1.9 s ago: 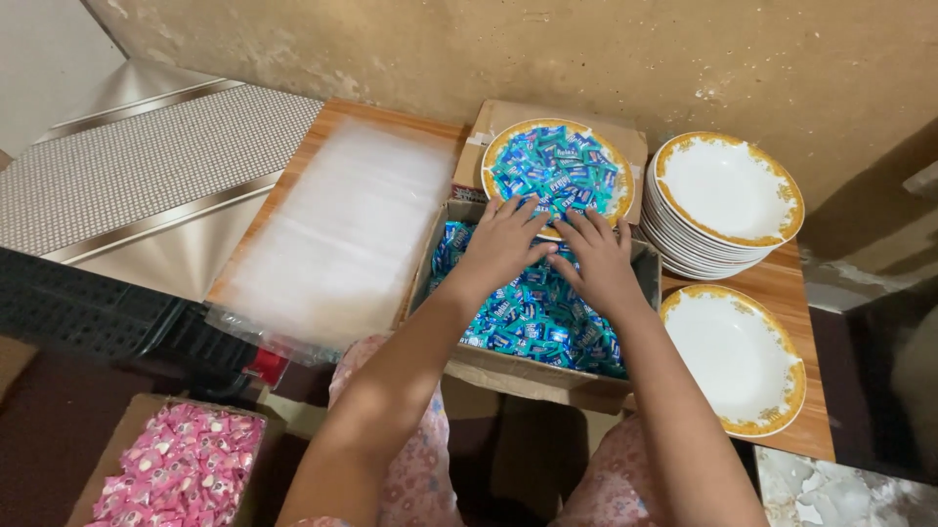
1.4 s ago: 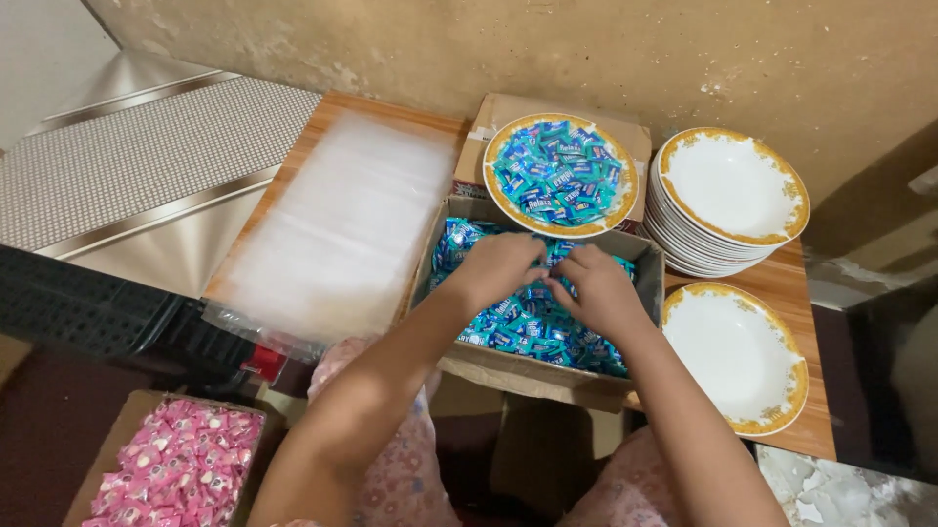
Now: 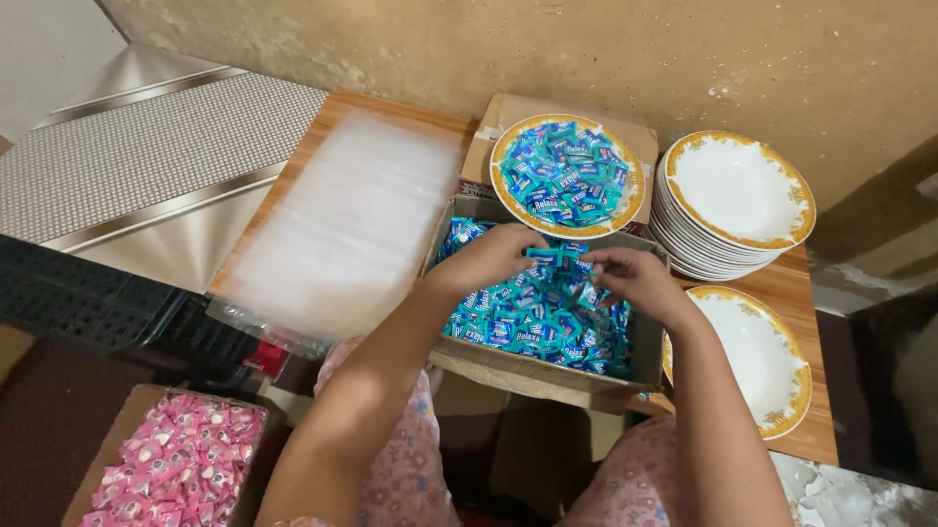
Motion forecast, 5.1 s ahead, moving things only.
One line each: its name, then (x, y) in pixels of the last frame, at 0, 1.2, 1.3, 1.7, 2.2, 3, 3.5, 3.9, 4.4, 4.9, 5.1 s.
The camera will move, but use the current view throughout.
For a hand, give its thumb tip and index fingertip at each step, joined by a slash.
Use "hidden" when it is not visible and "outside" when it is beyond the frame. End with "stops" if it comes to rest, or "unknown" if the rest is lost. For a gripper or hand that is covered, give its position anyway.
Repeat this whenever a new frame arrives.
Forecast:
blue wrapped candy: (582, 256) (603, 200) (599, 205) hidden hidden hidden hidden hidden hidden hidden hidden
blue wrapped candy: (541, 253) (551, 201) (552, 205) hidden hidden hidden hidden hidden hidden hidden hidden
blue wrapped candy: hidden hidden hidden hidden hidden hidden (558, 295) (583, 242) (592, 199) (575, 203) hidden
blue wrapped candy: hidden hidden hidden hidden hidden hidden (517, 279) (522, 261) (527, 256) (534, 209) (547, 206)
left hand: (532, 261)/(545, 247) (536, 204)/(556, 194) (540, 206)/(558, 200) (544, 216)/(565, 211) (560, 237)/(543, 195) (506, 341)/(519, 296) (521, 289)/(528, 278) (529, 272)/(529, 253) (521, 263)/(537, 249) (527, 214)/(541, 195) (533, 206)/(555, 189)
right hand: (595, 283)/(584, 259) (599, 217)/(602, 199) (593, 224)/(598, 203) (571, 242)/(569, 215) (539, 256)/(542, 214) (536, 351)/(531, 311) (556, 303)/(552, 289) (584, 253)/(585, 239) (592, 216)/(584, 203) (563, 227)/(565, 212) (571, 227)/(573, 213)

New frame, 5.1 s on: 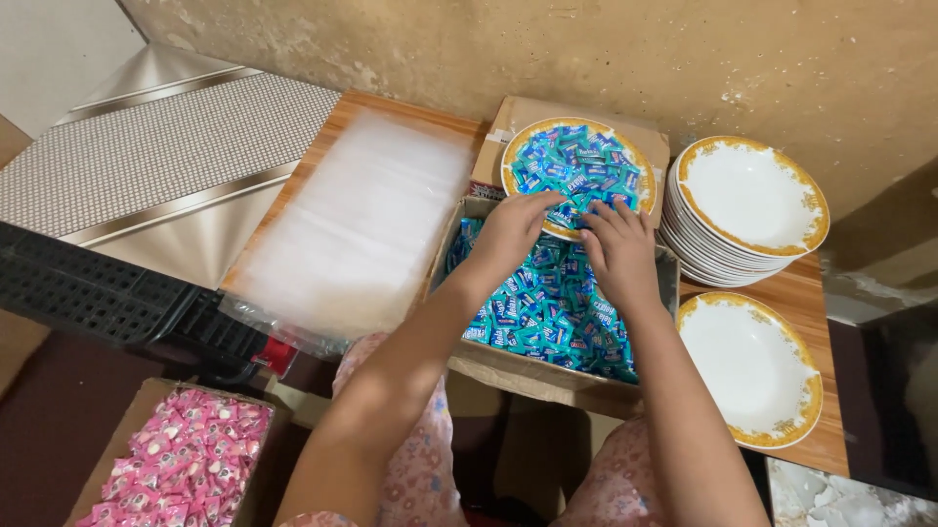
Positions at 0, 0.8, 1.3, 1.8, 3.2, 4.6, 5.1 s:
blue wrapped candy: hidden hidden hidden hidden (579, 300) (597, 210) (613, 224)
blue wrapped candy: hidden hidden hidden hidden (525, 267) (540, 275) (550, 191)
left hand: (544, 209)/(566, 192) (584, 234)/(581, 211) (576, 240)/(577, 240) (515, 336)/(529, 306) (502, 281)/(529, 265) (521, 284)/(540, 277) (541, 201)/(563, 170)
right hand: (582, 231)/(584, 216) (588, 234)/(587, 220) (594, 257)/(592, 254) (553, 352)/(546, 315) (589, 296)/(574, 294) (600, 224)/(590, 213) (623, 231)/(612, 223)

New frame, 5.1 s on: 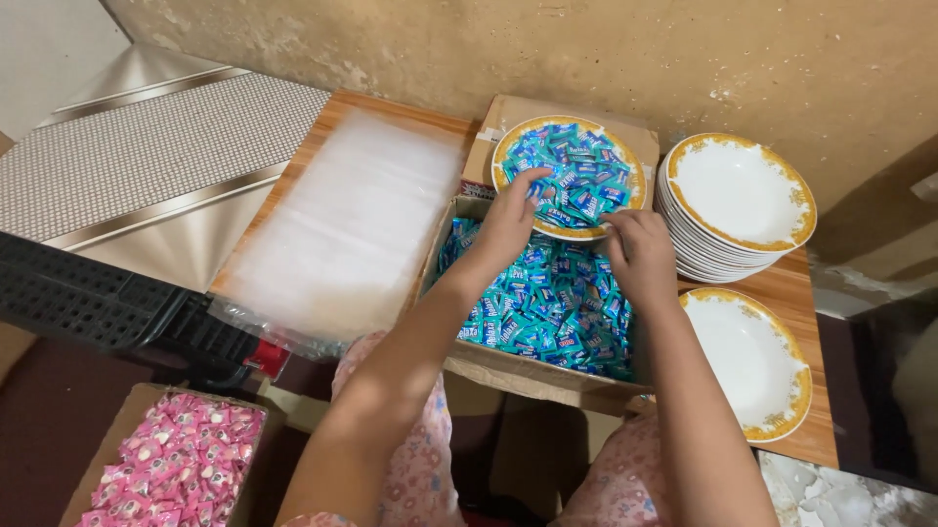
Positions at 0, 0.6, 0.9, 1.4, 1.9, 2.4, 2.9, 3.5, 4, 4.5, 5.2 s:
blue wrapped candy: (541, 189) (561, 190) hidden hidden hidden hidden hidden hidden hidden hidden hidden
left hand: (532, 199)/(553, 168) (551, 204)/(566, 185) (552, 239)/(549, 209) (549, 244)/(551, 201) (543, 242)/(543, 193) (542, 250)/(551, 194) (492, 218)/(476, 179) (506, 188)/(486, 156) (500, 186)/(484, 160) (488, 192)/(489, 184) (509, 194)/(507, 188)
right hand: (613, 228)/(603, 219) (594, 235)/(585, 221) (560, 240)/(565, 210) (553, 251)/(557, 208) (568, 252)/(586, 202) (569, 262)/(584, 203) (628, 255)/(641, 197) (613, 213)/(623, 196) (608, 227)/(610, 218) (604, 229)/(605, 226) (611, 224)/(620, 223)

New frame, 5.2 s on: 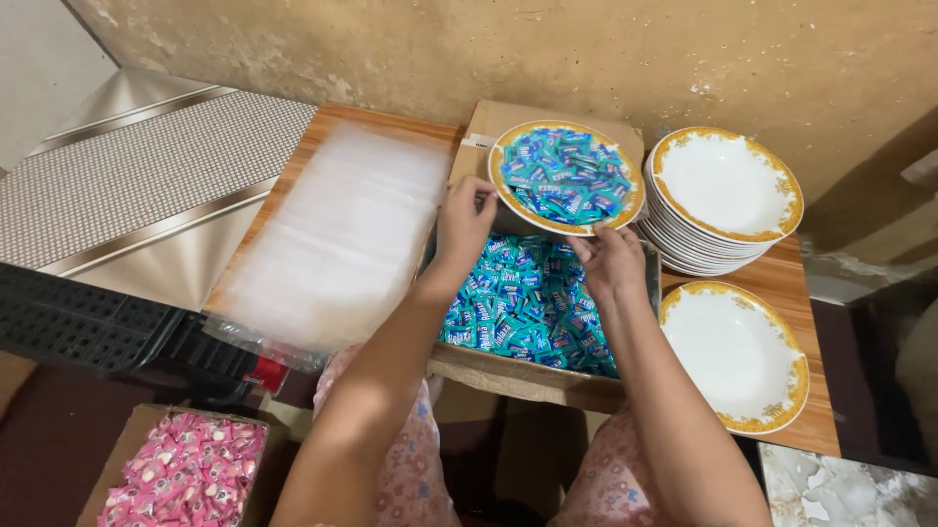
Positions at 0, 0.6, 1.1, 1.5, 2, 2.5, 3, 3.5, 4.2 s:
gold-rimmed plate of blue candies: (566, 177) (570, 169) (565, 168) (564, 171) (564, 169) (570, 159) (555, 161) stops
clear plastic bag: (566, 177) (571, 180) (564, 186) (566, 202) (565, 194) (563, 213) (547, 218) (549, 235) (556, 231)
left hand: (494, 198)/(492, 192) (503, 239)/(504, 237) (492, 260)/(495, 257) (496, 267)/(493, 242) (495, 245)/(512, 221) (465, 287)/(500, 262) (472, 265)/(474, 229) (482, 239)/(480, 224) (487, 214)/(498, 209)
right hand: (598, 223)/(608, 221) (596, 213)/(608, 213) (576, 213)/(596, 210) (587, 227)/(645, 219) (589, 210)/(621, 196) (585, 201)/(621, 186) (565, 222)/(597, 199) (548, 365)/(567, 349) (630, 243)/(626, 238)

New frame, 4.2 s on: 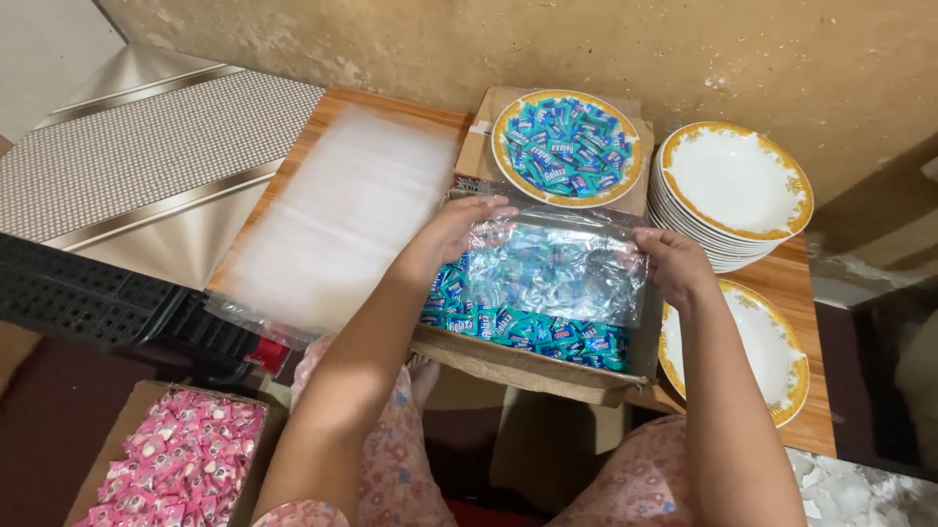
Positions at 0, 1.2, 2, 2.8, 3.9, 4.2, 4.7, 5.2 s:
gold-rimmed plate of blue candies: (567, 148) (567, 148) (567, 148) (567, 148) (662, 249) (807, 379) outside outside
clear plastic bag: (563, 222) (557, 223) (559, 214) (567, 176) (653, 255) (787, 374) outside outside
left hand: (494, 203)/(505, 198) (477, 199)/(493, 204) (482, 200)/(491, 210) (498, 213)/(495, 215) (564, 243)/(572, 241) (655, 314)/(661, 313) outside outside
right hand: (637, 237)/(634, 232) (638, 237)/(632, 237) (635, 231)/(632, 234) (599, 214)/(602, 225) (675, 306)/(693, 289) (883, 468)/(883, 431) outside outside

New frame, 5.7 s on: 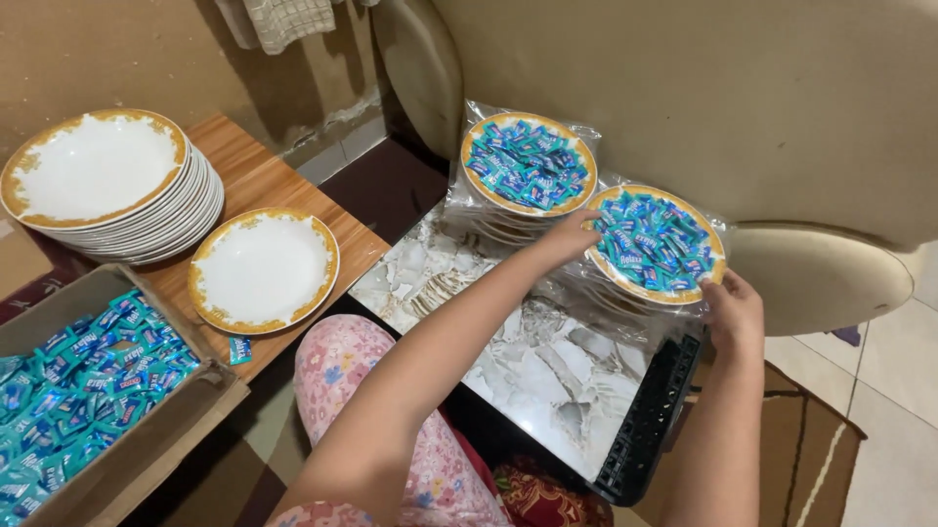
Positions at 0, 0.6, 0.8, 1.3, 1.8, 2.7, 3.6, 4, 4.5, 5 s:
gold-rimmed plate of blue candies: (654, 243) (596, 273) (596, 273) hidden hidden hidden hidden hidden hidden hidden
clear plastic bag: (652, 247) (586, 283) (586, 283) hidden hidden hidden hidden hidden hidden hidden
empty gold-rimmed white plate: (264, 269) (264, 269) (264, 269) (267, 276) (130, 262) outside outside stops
left hand: (595, 236)/(602, 215) (357, 227)/(354, 202) (261, 266)/(238, 257) (213, 289)/(211, 305) (79, 339)/(50, 309) outside outside outside outside outside
right hand: (705, 279)/(716, 268) (525, 224)/(532, 202) (385, 249)/(392, 224) (320, 274)/(336, 258) (191, 262)/(205, 232) outside outside outside outside outside

